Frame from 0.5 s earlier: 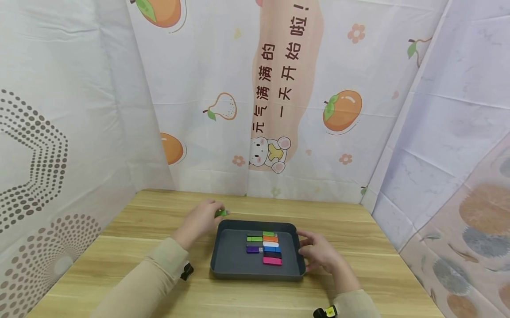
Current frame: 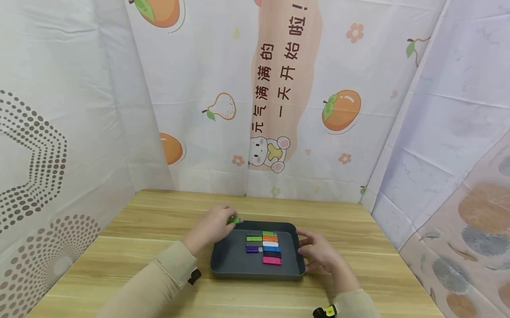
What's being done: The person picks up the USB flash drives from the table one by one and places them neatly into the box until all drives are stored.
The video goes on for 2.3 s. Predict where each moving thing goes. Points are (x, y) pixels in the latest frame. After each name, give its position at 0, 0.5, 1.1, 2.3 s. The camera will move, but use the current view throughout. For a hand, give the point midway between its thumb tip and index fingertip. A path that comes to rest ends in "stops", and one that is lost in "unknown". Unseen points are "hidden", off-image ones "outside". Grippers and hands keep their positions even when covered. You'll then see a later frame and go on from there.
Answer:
green USB flash drive: (237, 220) (244, 228) (250, 242) hidden
left hand: (233, 225) (240, 234) (246, 247) unknown

